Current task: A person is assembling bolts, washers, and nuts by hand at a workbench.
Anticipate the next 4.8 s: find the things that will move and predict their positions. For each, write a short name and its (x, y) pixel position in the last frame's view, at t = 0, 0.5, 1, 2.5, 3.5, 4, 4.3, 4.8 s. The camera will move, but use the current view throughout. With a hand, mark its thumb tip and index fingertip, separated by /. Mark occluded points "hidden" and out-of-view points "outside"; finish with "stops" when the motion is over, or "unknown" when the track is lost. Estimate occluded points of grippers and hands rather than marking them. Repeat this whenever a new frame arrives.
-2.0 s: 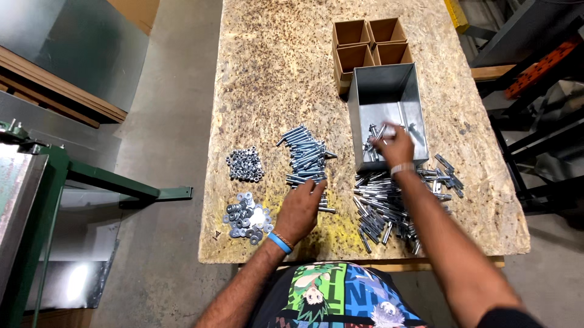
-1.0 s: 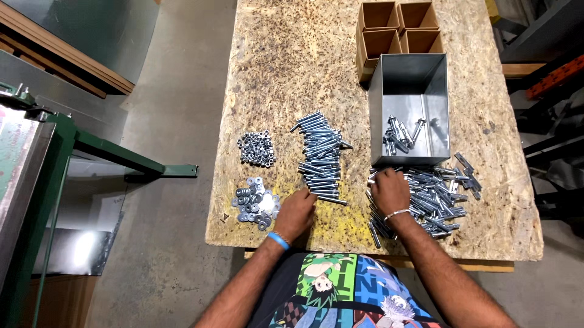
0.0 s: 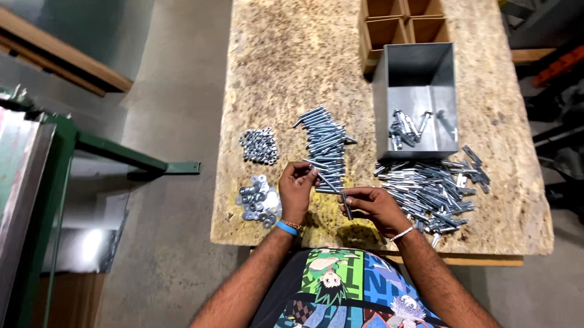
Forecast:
metal anchor sleeve: (347, 206) (333, 207) (345, 205) (330, 203) (335, 196) hidden hidden hidden
steel threaded bolt: (327, 181) (332, 201) (341, 200) (328, 198) (332, 192) hidden hidden hidden
left hand: (316, 170)/(312, 165) (326, 198)/(325, 186) (273, 199)/(268, 196) (277, 158)/(276, 156) (339, 203)/(334, 194) (332, 199)/(337, 192) (334, 198)/(333, 194) (333, 198)/(327, 197)
right hand: (345, 201)/(342, 191) (331, 201)/(327, 187) (343, 197)/(341, 196) (330, 194)/(328, 195) (336, 192)/(335, 192) stops

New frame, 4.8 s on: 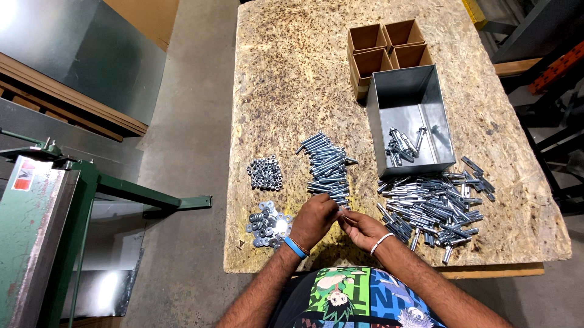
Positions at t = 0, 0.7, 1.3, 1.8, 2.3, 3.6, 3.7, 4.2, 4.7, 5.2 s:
flat steel washer: (341, 210) (339, 209) (341, 208) (341, 209) hidden (403, 122) (401, 123) hidden hidden hidden
steel hex nut: (340, 208) (338, 208) (340, 208) (340, 208) hidden (404, 120) (401, 121) hidden hidden hidden
left hand: (340, 214)/(333, 213) (339, 214)/(347, 200) (330, 218)/(350, 207) (336, 216)/(345, 212) (340, 210)/(334, 209) (338, 208)/(332, 191) (336, 213)/(330, 194) (324, 212)/(319, 198) (331, 215)/(333, 210) (346, 218)/(345, 218)
right hand: (343, 210)/(342, 210) (344, 210)/(342, 210) (345, 210)/(344, 209) (346, 210)/(344, 210) (343, 206)/(344, 209) (391, 127)/(401, 115) (395, 127)/(398, 114) (397, 143)/(400, 129) (377, 213)/(380, 204) (378, 205)/(382, 197)

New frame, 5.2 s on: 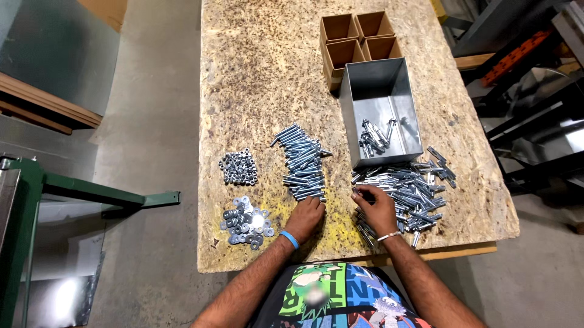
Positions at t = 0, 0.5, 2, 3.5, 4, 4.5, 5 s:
metal anchor sleeve: (360, 194) (319, 223) (323, 225) (304, 229) (309, 226) (312, 218) hidden
steel threaded bolt: (306, 202) (295, 200) (320, 222) (300, 225) (306, 223) (310, 215) hidden
flat steel washer: hidden hidden hidden (298, 224) (305, 221) (308, 212) (307, 211)
left hand: (321, 211)/(321, 211) (287, 191)/(283, 180) (266, 216)/(261, 210) (253, 193)/(252, 186) (257, 195)/(255, 193) (309, 214)/(306, 209) (306, 214)/(304, 210)
right hand: (353, 197)/(356, 189) (315, 219)/(314, 211) (314, 213)/(310, 212) (303, 217)/(302, 220) (310, 216)/(308, 218) (311, 206)/(309, 208) (309, 208)/(307, 211)

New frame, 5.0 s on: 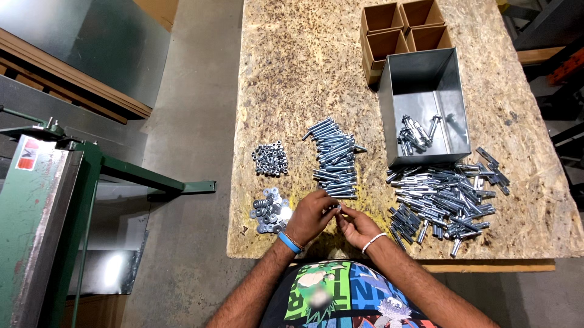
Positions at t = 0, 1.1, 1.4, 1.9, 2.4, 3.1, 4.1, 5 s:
flat steel washer: (339, 208) (337, 209) (338, 207) (337, 207) (338, 206) (349, 185) hidden hidden
steel hex nut: (336, 206) (337, 207) (337, 207) (337, 206) (338, 206) (348, 184) hidden hidden
left hand: (338, 209)/(337, 205) (340, 213)/(337, 207) (336, 210)/(332, 204) (336, 209)/(335, 203) (340, 211)/(331, 213) (334, 199)/(336, 194) (313, 217)/(312, 205) (330, 205)/(327, 198)
right hand: (341, 205)/(339, 207) (342, 204)/(340, 207) (341, 203)/(339, 205) (343, 203)/(342, 205) (344, 201)/(348, 206) (353, 173)/(360, 181) (397, 218)/(403, 214) (399, 209)/(404, 207)

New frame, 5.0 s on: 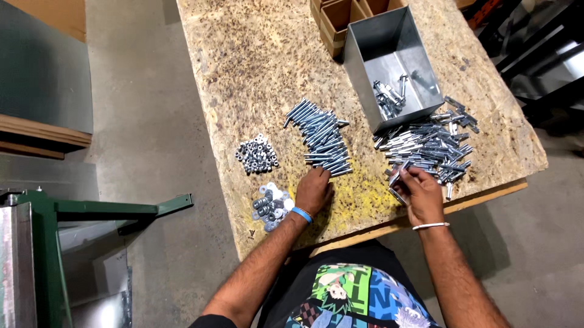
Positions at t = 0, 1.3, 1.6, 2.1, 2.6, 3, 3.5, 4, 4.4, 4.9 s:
metal anchor sleeve: (399, 173) (383, 193) (385, 193) (382, 208) (362, 213) (340, 215) (341, 214) (338, 203) (340, 197) (335, 193)
steel threaded bolt: hidden (343, 177) (343, 177) (351, 185) (339, 185) (325, 191) (333, 200) (337, 200) (338, 194) (332, 190)
left hand: (330, 186)/(326, 180) (320, 158)/(323, 155) (323, 164)/(324, 155) (345, 193)/(346, 190) (340, 193)/(335, 193) (325, 190)/(314, 177) (331, 198)/(322, 183) (288, 207)/(286, 200) (291, 204)/(285, 204) (289, 198)/(286, 201)
right hand: (402, 171)/(405, 168) (385, 195)/(385, 182) (388, 195)/(391, 194) (383, 207)/(383, 205) (365, 212)/(359, 203) (342, 215)/(337, 206) (340, 214)/(333, 207) (337, 198)/(330, 192) (338, 192)/(333, 189) (334, 187)/(331, 187)

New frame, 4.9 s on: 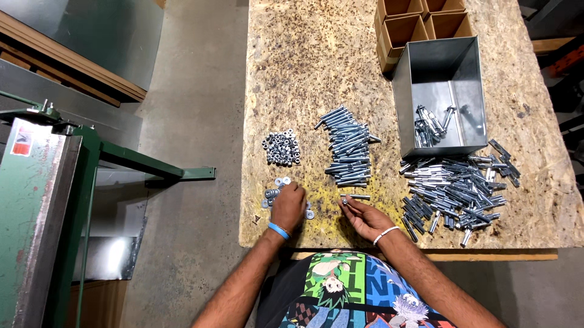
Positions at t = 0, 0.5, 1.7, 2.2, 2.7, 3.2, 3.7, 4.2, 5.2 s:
metal anchor sleeve: (348, 204) (340, 207) (357, 213) (353, 207) hidden hidden hidden hidden (429, 121)
steel threaded bolt: (345, 200) (338, 204) (356, 209) (351, 203) hidden hidden hidden hidden (428, 119)
flat steel washer: hidden (337, 203) (354, 207) (350, 201) (350, 203) hidden hidden hidden (424, 113)
steel hex nut: hidden hidden hidden (350, 201) (349, 203) hidden hidden hidden (423, 111)
left hand: (302, 196)/(299, 198) (333, 196)/(333, 194) (305, 172)/(303, 163) (350, 203)/(347, 196) (351, 206)/(352, 202) (348, 208)/(360, 206) (353, 204)/(351, 202) (352, 199)/(348, 199) (325, 196)/(332, 181)
right hand: (348, 198)/(346, 197) (341, 198)/(339, 197) (359, 207)/(356, 205) (355, 201)/(352, 199) (351, 199)/(350, 198) (354, 199)/(355, 198) (352, 194)/(356, 193) (353, 192)/(358, 193) (427, 133)/(430, 122)

